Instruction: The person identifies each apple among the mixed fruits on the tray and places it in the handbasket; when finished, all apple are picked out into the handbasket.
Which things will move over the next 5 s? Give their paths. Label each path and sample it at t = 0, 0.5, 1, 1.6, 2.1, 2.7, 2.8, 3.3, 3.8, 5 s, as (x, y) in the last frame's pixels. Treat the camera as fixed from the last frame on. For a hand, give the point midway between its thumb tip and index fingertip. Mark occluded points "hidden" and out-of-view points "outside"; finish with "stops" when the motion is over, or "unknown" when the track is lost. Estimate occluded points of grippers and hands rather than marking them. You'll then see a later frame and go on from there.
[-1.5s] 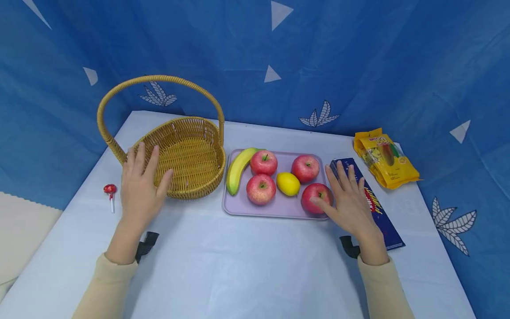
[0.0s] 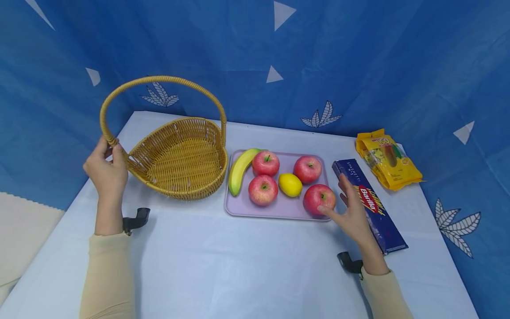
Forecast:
red apple: (320, 201) (320, 201) (320, 201) (319, 200) (317, 201) (301, 184) (293, 182) (236, 165) (202, 152) (177, 154)
right hand: (332, 189) (328, 193) (326, 196) (324, 198) (322, 198) (304, 183) (295, 180) (235, 162) (198, 149) (174, 153)

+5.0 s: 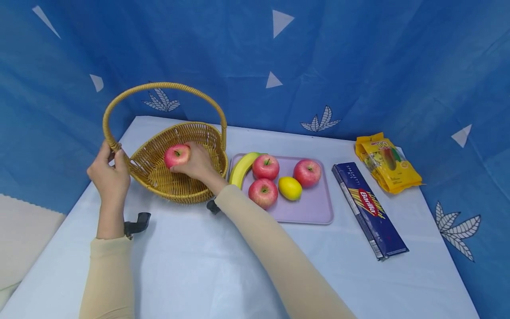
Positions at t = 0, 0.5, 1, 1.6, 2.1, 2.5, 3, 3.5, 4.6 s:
right hand: (174, 156) (176, 158) (176, 159) (176, 158) (178, 154) (174, 156) (186, 177) (242, 185) (323, 157)

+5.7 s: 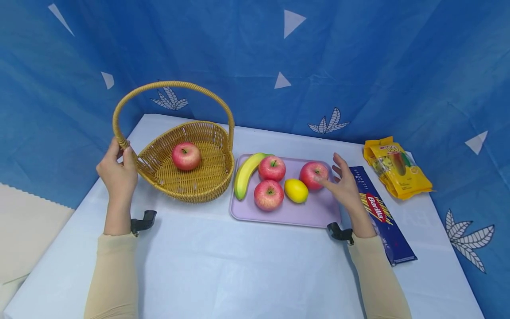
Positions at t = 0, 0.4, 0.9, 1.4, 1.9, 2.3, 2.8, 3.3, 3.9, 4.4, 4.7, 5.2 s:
red apple: (314, 175) (314, 175) (314, 175) (314, 175) (314, 175) (315, 175) (320, 170) (313, 167) (265, 159) (220, 155) (206, 160) (192, 167)
right hand: (327, 164) (326, 167) (321, 169) (319, 170) (318, 172) (319, 171) (325, 165) (317, 161) (267, 155) (220, 150) (204, 154) (189, 162)

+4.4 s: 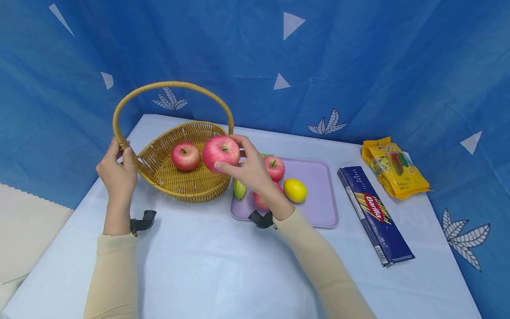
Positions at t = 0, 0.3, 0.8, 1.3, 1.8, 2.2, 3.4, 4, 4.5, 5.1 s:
red apple: (221, 155) (206, 159) (192, 167) (187, 167) (185, 168) (184, 172) (181, 173) stops
right hand: (221, 149) (204, 154) (189, 162) (182, 161) (180, 162) (178, 165) (178, 171) (179, 171) (180, 172) (177, 168)

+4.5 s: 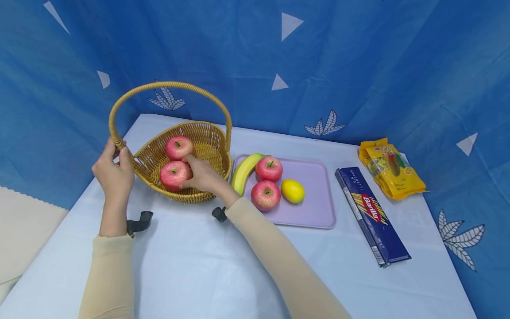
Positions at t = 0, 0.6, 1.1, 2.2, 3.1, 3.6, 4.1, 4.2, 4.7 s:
right hand: (177, 172) (174, 168) (185, 170) (272, 187) (271, 189) (268, 192) (267, 193) stops

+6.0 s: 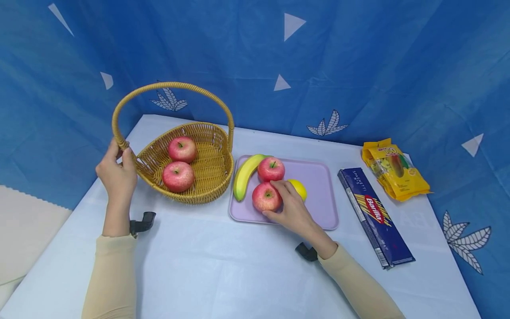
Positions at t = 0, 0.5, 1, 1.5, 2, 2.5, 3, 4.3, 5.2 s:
red apple: (266, 198) (268, 199) (264, 188) (233, 171) (206, 159) (201, 154) (201, 153) (201, 147) (202, 147)
right hand: (265, 199) (267, 199) (263, 188) (231, 170) (203, 155) (199, 151) (198, 151) (204, 144) (196, 144)

